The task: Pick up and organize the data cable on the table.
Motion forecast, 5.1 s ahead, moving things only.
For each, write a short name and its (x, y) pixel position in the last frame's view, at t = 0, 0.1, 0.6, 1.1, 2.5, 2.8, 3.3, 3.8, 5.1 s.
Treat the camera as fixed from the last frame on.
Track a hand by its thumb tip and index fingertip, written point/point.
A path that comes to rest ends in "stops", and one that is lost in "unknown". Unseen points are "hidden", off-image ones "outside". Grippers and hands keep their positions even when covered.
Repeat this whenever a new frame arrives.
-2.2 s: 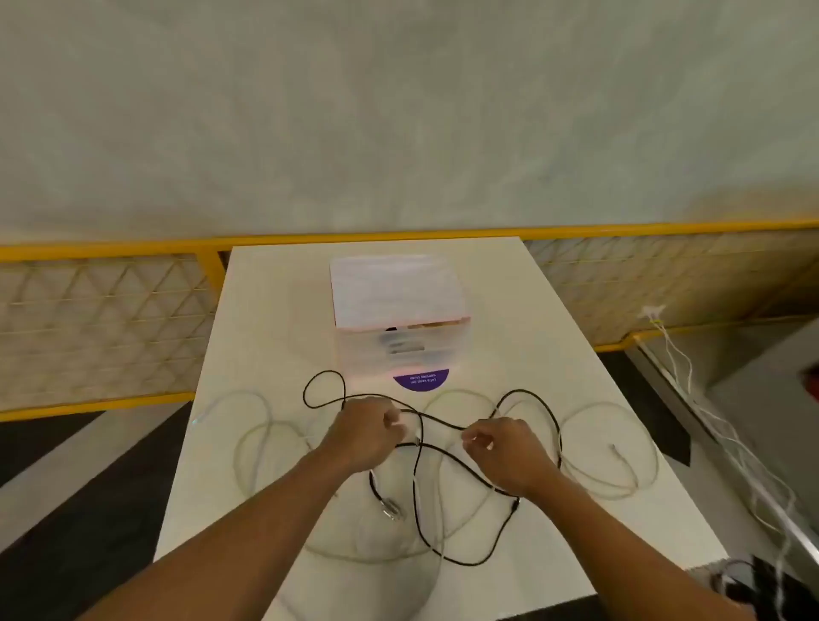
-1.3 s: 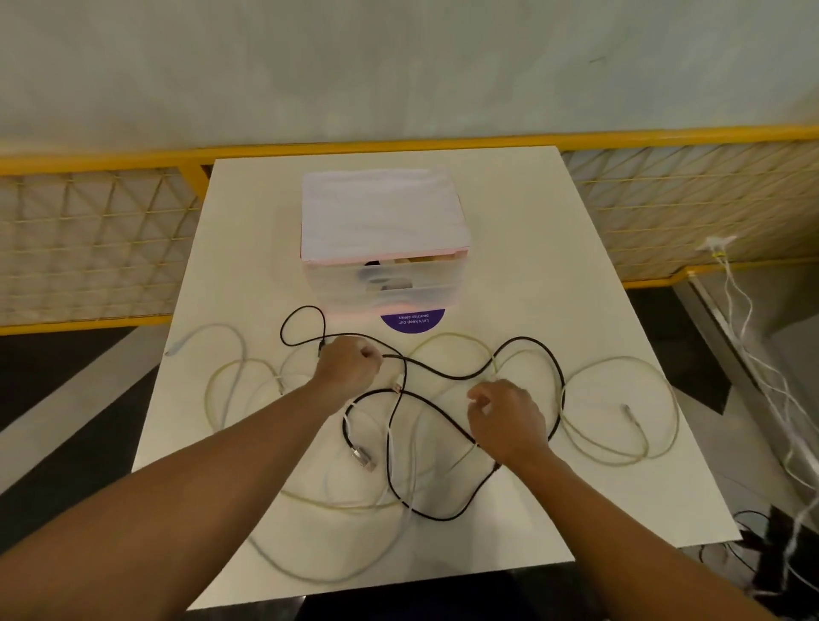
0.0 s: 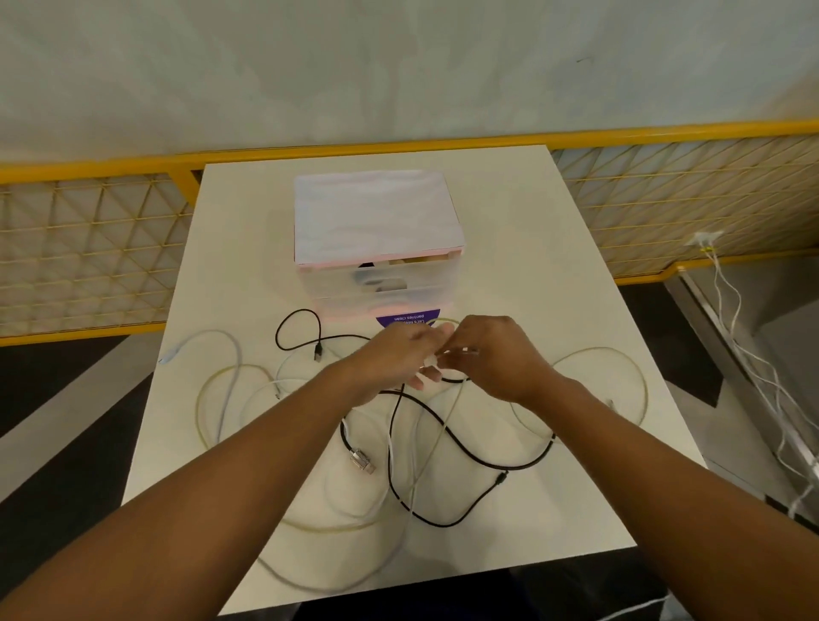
off-white data cable: (589, 348) (583, 350) (508, 399) (437, 296) (475, 245) (479, 298) (473, 307) (445, 334) (431, 327)
yellowish data cable: (335, 529) (335, 529) (335, 529) (335, 529) (335, 529) (335, 529) (335, 529) (359, 529) (363, 482)
left hand: (448, 324)/(455, 348) (435, 331)/(438, 357) (387, 333)/(388, 348) (282, 282)/(302, 289) (276, 274)/(292, 281) (294, 285)/(308, 302) (278, 315)/(301, 322) (278, 291)/(299, 288) (323, 256)/(358, 271)
right hand: (441, 359)/(434, 355) (432, 354)/(432, 352) (387, 327)/(392, 330) (476, 307)/(472, 321) (549, 137)/(522, 103) (519, 261)/(511, 236) (507, 291)/(510, 254) (466, 361)/(485, 343) (399, 213)/(369, 217)

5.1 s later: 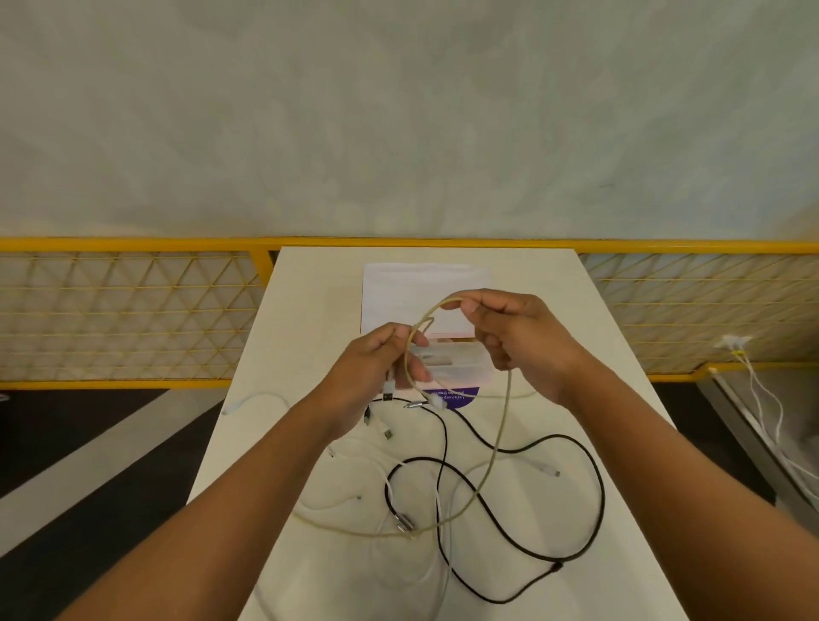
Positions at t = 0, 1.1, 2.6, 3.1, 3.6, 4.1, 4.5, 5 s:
off-white data cable: (493, 396) (485, 399) (501, 397) (502, 393) (510, 389) (514, 386) (512, 386) (494, 392)
yellowish data cable: (442, 522) (503, 330) (476, 259) (489, 213) (487, 266) (508, 303) (524, 367) (501, 388)
left hand: (400, 330)/(426, 345) (310, 307)/(324, 315) (378, 346)/(377, 361) (378, 330)/(387, 353) (387, 332)/(394, 354) (365, 316)/(375, 344) (382, 322)/(385, 352) (412, 297)/(420, 332)
right hand: (468, 301)/(444, 303) (526, 332)/(519, 340) (482, 267)/(467, 288) (544, 205)/(527, 211) (566, 223)/(569, 236) (570, 339)/(561, 344) (549, 368)/(553, 350) (429, 329)/(426, 347)

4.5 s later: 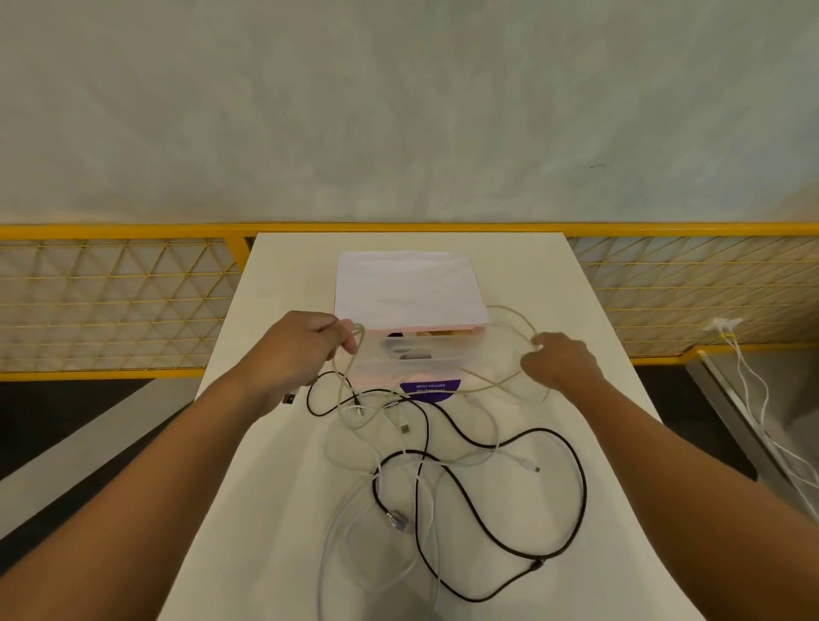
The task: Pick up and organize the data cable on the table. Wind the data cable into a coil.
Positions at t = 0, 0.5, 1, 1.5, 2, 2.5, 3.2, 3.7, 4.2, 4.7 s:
off-white data cable: (486, 387) (466, 394) (446, 331) (484, 386) (482, 403) (462, 415) (480, 404) (518, 394) (535, 374) (531, 363)
yellowish data cable: (486, 379) (453, 399) (433, 329) (471, 392) (458, 464) (462, 468) (482, 435) (433, 449) (456, 448) (466, 438)
thick black cable: (581, 519) (581, 519) (581, 519) (581, 519) (581, 519) (578, 500) (538, 573) (521, 546) (482, 525) (485, 520)
left hand: (348, 319)/(352, 352) (376, 294)/(385, 332) (314, 299)/(323, 330) (338, 354)/(347, 382) (351, 355)/(368, 368) (355, 373)/(365, 386) (370, 380)/(382, 388) (382, 404)/(389, 418) (376, 352)/(395, 369) (397, 315)/(392, 354)
right hand: (530, 362)/(536, 342) (400, 327)/(397, 345) (515, 351)/(517, 368) (535, 381)/(528, 373) (466, 432)/(461, 428) (416, 455)/(409, 457) (392, 455)/(392, 454) (416, 407)/(412, 411) (422, 353)/(409, 353) (411, 324)/(409, 316)

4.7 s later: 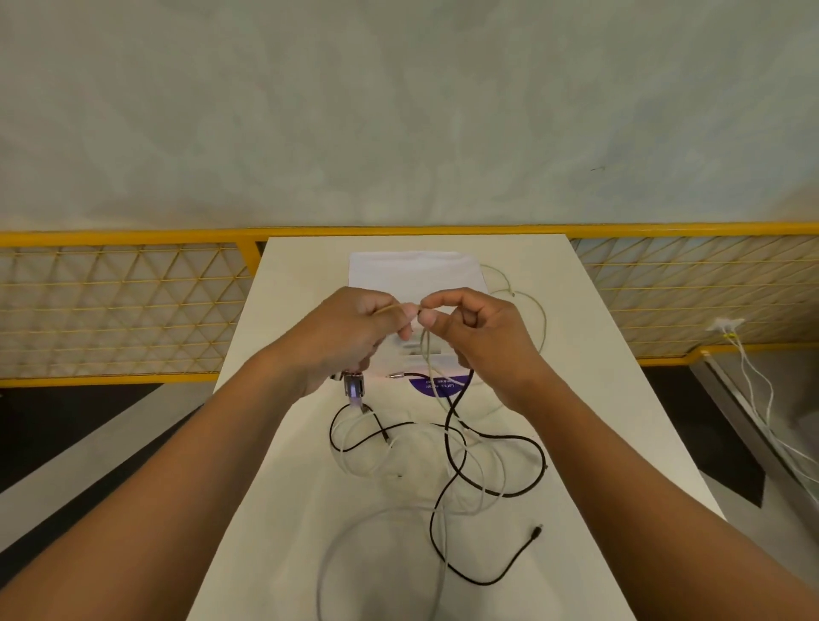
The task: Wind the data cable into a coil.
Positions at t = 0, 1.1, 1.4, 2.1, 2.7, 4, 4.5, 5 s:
off-white data cable: (540, 346) (538, 337) (481, 377) (479, 369) (481, 363) (473, 371) (445, 294) (493, 324)
yellowish data cable: (480, 417) (474, 407) (454, 407) (438, 395) (430, 401) (438, 400) (432, 295) (481, 325)
thick black cable: (499, 494) (455, 401) (449, 316) (415, 300) (425, 340) (439, 401) (444, 282) (481, 323)
left hand: (413, 304)/(409, 340) (427, 333)/(421, 369) (398, 296)/(387, 331) (325, 246)/(322, 277) (375, 345)/(367, 368) (407, 284)/(393, 326) (350, 268)/(338, 312) (358, 312)/(349, 348)
right hand: (426, 313)/(423, 307) (426, 348)/(430, 366) (467, 311)/(461, 328) (512, 337)/(512, 351) (566, 312)/(552, 316) (393, 324)/(383, 319) (462, 293)/(463, 316) (528, 326)/(525, 336)

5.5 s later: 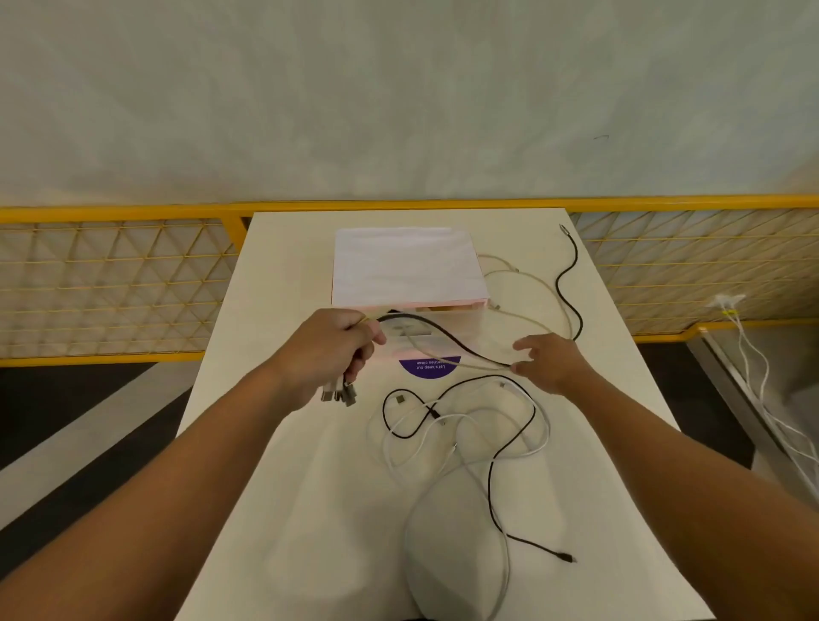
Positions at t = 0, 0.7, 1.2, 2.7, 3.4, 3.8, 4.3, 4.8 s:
off-white data cable: (493, 368) (502, 378) (487, 381) (523, 368) (482, 388) (484, 375) (474, 367) (471, 376)
yellowish data cable: (486, 366) (503, 392) (493, 393) (511, 394) (489, 401) (469, 393) (458, 401) (448, 412)
thick black cable: (493, 361) (484, 379) (465, 381) (495, 386) (475, 393) (483, 384) (460, 378) (449, 388)
thin black cable: (522, 389) (522, 389) (523, 402) (485, 458) (472, 384) (493, 324) (513, 291) (445, 307)
left hand: (370, 325)/(380, 347) (362, 335)/(377, 350) (356, 342)/(370, 359) (373, 334)/(387, 352) (377, 305)/(380, 337) (339, 283)/(343, 316) (323, 275)/(326, 304) (413, 287)/(398, 323)
right hand: (513, 365)/(517, 348) (420, 395)/(416, 404) (417, 404)/(416, 393) (401, 375)/(390, 389) (439, 314)/(447, 323) (497, 318)/(518, 339) (534, 292)/(537, 312) (404, 314)/(410, 325)

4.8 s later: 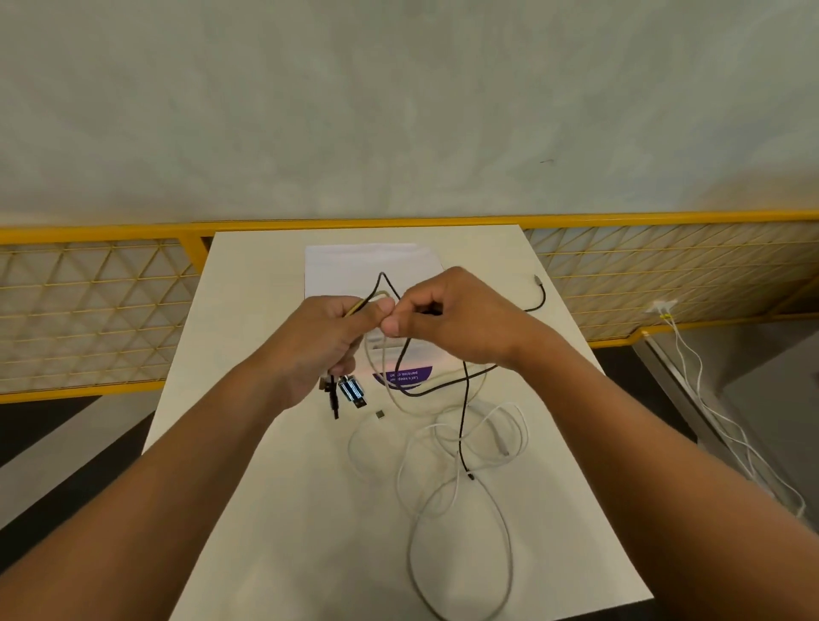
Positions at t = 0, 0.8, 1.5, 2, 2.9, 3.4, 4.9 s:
off-white data cable: (448, 378) (457, 369) (469, 353) (455, 364) (428, 314) (451, 345) (481, 379)
yellowish data cable: (429, 414) (426, 415) (438, 405) (439, 408) (416, 319) (440, 345) (483, 398)
thick black cable: (429, 391) (432, 388) (441, 376) (438, 383) (416, 316) (439, 342) (462, 399)
thin black cable: (422, 314) (451, 370) (449, 370) (454, 349) (422, 316) (445, 343) (458, 380)
white data cable: (450, 442) (450, 442) (450, 442) (450, 442) (450, 442) (450, 442) (437, 465)
left hand: (391, 296)/(377, 332) (356, 299)/(363, 336) (355, 317)/(359, 353) (367, 310)/(365, 349) (313, 312)/(306, 356) (334, 333)/(341, 364) (342, 357)/(350, 383)
right hand: (383, 322)/(388, 333) (531, 300)/(519, 304) (513, 327)/(503, 326) (411, 325)/(402, 302) (454, 316)/(448, 313) (472, 353)/(471, 360) (364, 410)/(364, 419)

